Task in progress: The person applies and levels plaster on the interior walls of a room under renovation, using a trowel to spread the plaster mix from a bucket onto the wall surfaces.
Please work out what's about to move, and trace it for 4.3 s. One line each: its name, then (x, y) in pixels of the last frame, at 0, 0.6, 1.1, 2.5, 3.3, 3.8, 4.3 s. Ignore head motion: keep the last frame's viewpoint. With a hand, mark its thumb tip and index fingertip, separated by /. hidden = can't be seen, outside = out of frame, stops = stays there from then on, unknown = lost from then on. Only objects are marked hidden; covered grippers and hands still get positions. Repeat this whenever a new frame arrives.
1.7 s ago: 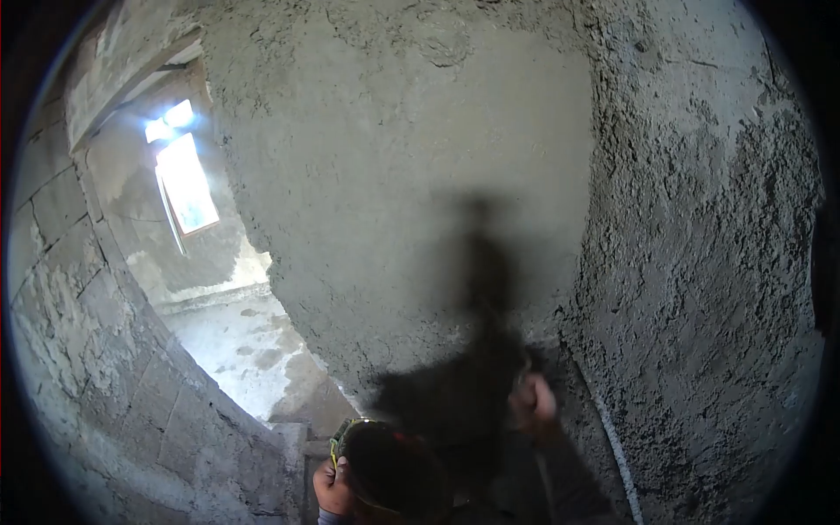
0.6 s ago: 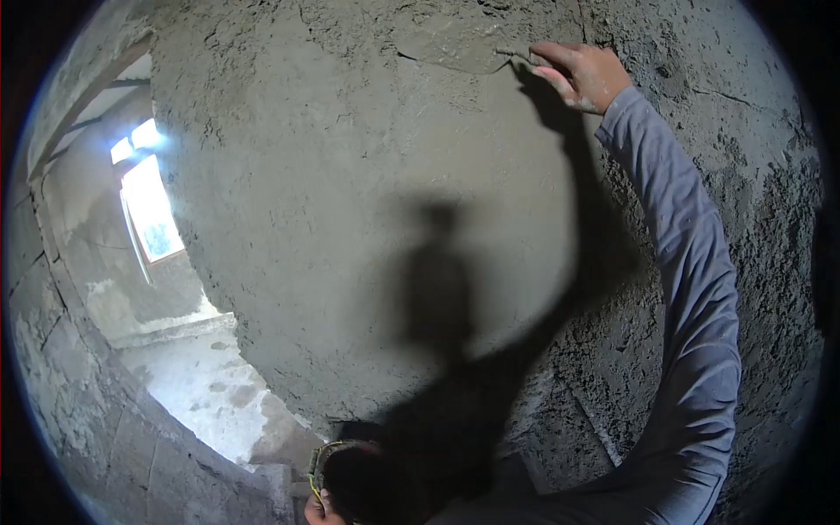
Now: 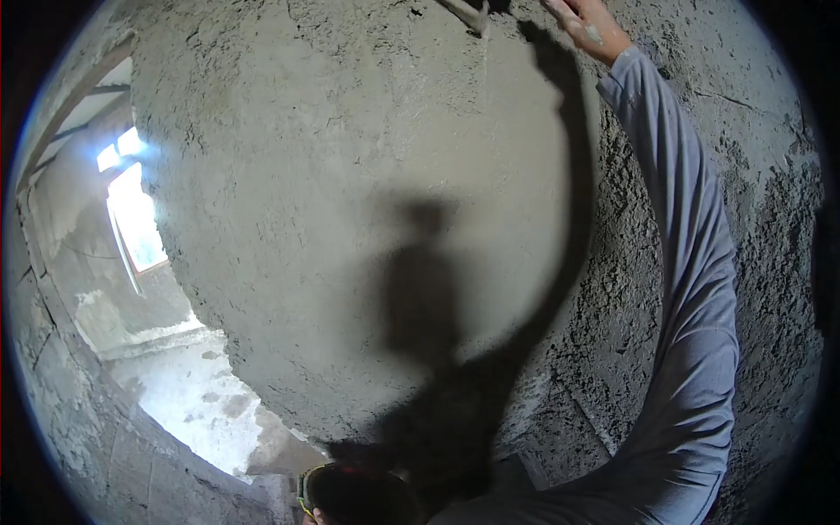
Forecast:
pointed trowel with wooden handle: (470, 13) (494, 200) (498, 230) (520, 46) (532, 408) (524, 464) (513, 511)
mortar-coated orange bucket with yellow handle: (362, 496) (393, 513) outside (396, 523) outside outside outside
left hand: (319, 510)/(323, 506) (340, 518)/(348, 522) outside outside/(350, 524) outside outside outside
right hand: outside/(550, 6) (541, 226)/(543, 212) (538, 246)/(540, 225) (571, 53)/(576, 57) (539, 426)/(543, 420) (552, 497)/(551, 498) (512, 511)/(506, 521)

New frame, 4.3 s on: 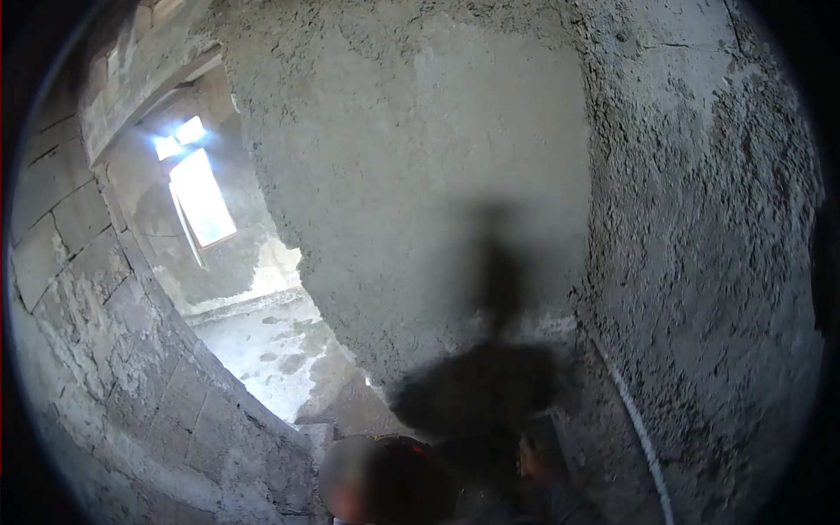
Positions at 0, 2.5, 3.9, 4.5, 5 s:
pointed trowel with wooden handle: (525, 440) (449, 261) (475, 466) (422, 413) (411, 406)
mortar-coated orange bucket with yellow handle: (391, 480) (327, 373) (347, 413) (391, 419) (389, 398)
left hand: (358, 477)/(365, 488) (303, 354)/(305, 357) (321, 389)/(326, 394) (377, 381)/(374, 391) (375, 351)/(373, 363)
right hand: (524, 439)/(518, 450) (435, 275)/(433, 290) (467, 499)/(479, 491) (427, 462)/(432, 437) (407, 445)/(417, 428)

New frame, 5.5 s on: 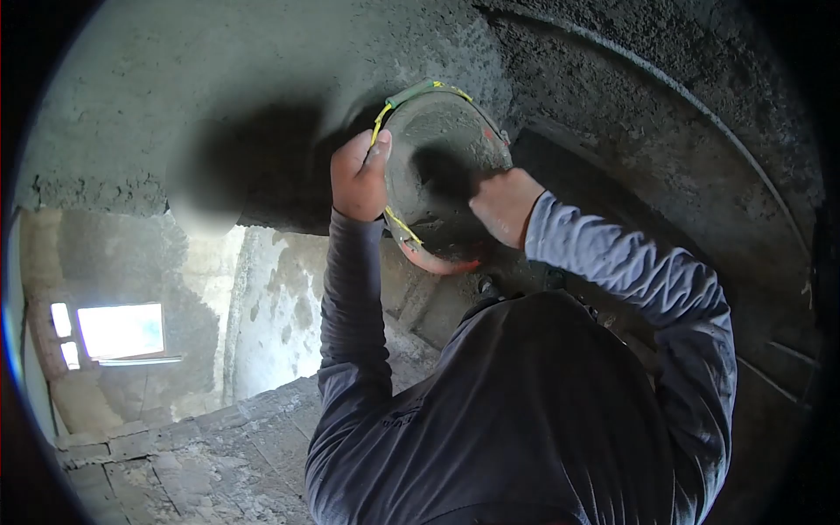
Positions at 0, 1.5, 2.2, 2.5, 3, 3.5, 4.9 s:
pointed trowel with wooden handle: (459, 184) hidden (557, 197) (551, 196) (531, 194) (471, 222) (459, 217)
mortar-coated orange bucket with yellow handle: (445, 177) (424, 273) (398, 268) (448, 280) (459, 208) (450, 196) (436, 213)
left hand: (388, 134)/(377, 158) (359, 284)/(380, 285) (347, 309)/(364, 308) (376, 268)/(395, 278) (372, 212)/(393, 214) (339, 201)/(359, 198) (343, 197)/(362, 207)
right hand: (487, 212)/(492, 212) outside (576, 209)/(579, 214) (627, 278)/(627, 267) (598, 221)/(588, 191) (497, 279)/(483, 254) (501, 263)/(504, 261)

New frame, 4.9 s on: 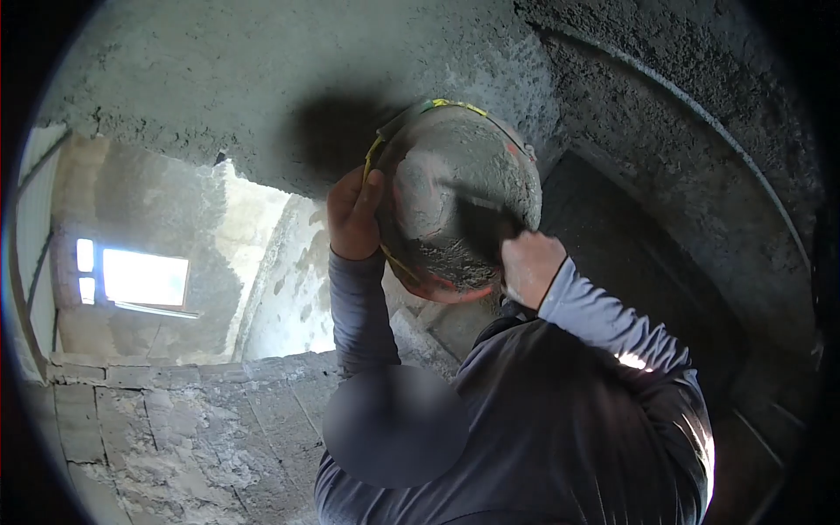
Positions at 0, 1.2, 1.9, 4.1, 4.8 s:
pointed trowel with wooden handle: (480, 213) (442, 255) hidden hidden outside
mortar-coated orange bucket with yellow handle: (455, 199) (448, 224) (411, 278) hidden (466, 275)
left hand: (375, 172)/(391, 185) (411, 197)/(409, 205) (356, 269)/(370, 285) unknown
right hand: (512, 261)/(516, 260) (491, 268)/(472, 286) unknown

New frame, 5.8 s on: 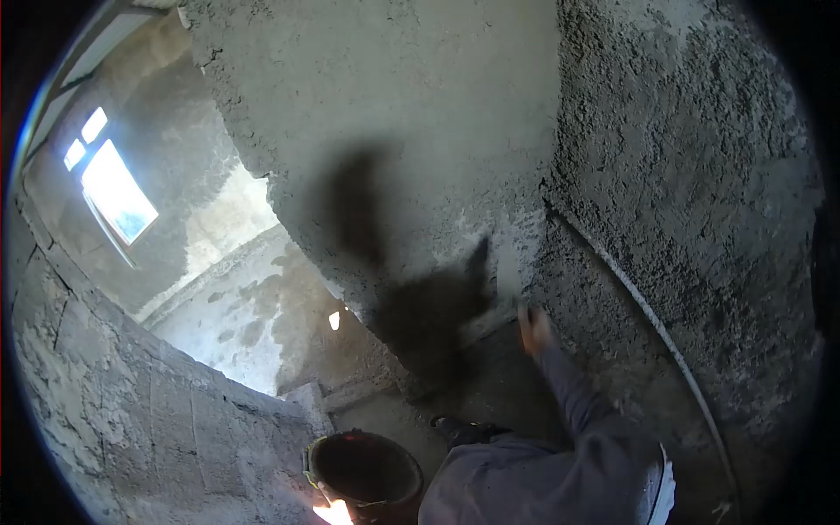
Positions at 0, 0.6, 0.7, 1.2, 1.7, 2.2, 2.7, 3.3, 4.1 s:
pointed trowel with wooden handle: (509, 282) (466, 45) (477, 98) (420, 257) (379, 372) (302, 343) (287, 298) (290, 250) (297, 196)
mortar-coated orange bucket with yellow handle: (364, 472) (297, 418) (287, 410) (268, 369) (269, 342) (256, 332) (227, 297) (249, 254) (276, 182)
left hand: (318, 485)/(330, 485) (252, 424)/(265, 424) (243, 411)/(252, 413) (232, 356)/(242, 360) (240, 333)/(247, 342) (232, 326)/(238, 337) (204, 298)/(210, 307) (235, 251)/(237, 259) (268, 176)/(269, 183)
right hand: (521, 312)/(528, 311) (470, 56)/(478, 68) (486, 114)/(488, 129) (465, 463)/(471, 470) (379, 401)/(391, 404) (314, 364)/(328, 359) (300, 314)/(309, 313) (290, 263)/(301, 265) (301, 205)/(309, 206)

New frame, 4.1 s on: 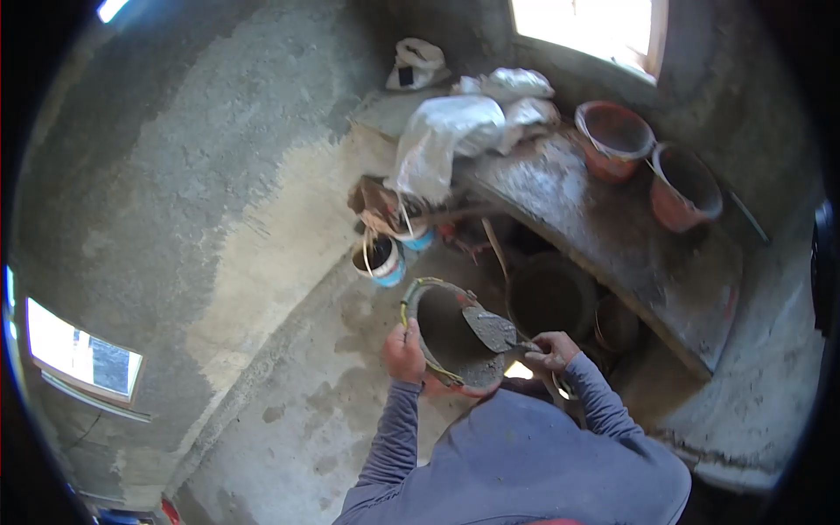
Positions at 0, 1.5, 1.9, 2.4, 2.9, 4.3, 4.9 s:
pointed trowel with wooden handle: (496, 333) (517, 149) stops
mortar-coated orange bucket with yellow handle: (454, 336) (513, 156) (514, 157) (515, 163) (500, 129) stops
left hand: (411, 320)/(416, 333) (446, 142)/(445, 147) (430, 134)/(436, 131) (465, 112)/(465, 101) (465, 115)/(466, 108) (430, 127)/(439, 124) (429, 127)/(438, 124)
right hand: (529, 358)/(533, 346) (526, 163)/(538, 155) (545, 140)/(553, 133) (548, 146)/(561, 136) (442, 97)/(449, 83) (440, 125)/(446, 118) unknown

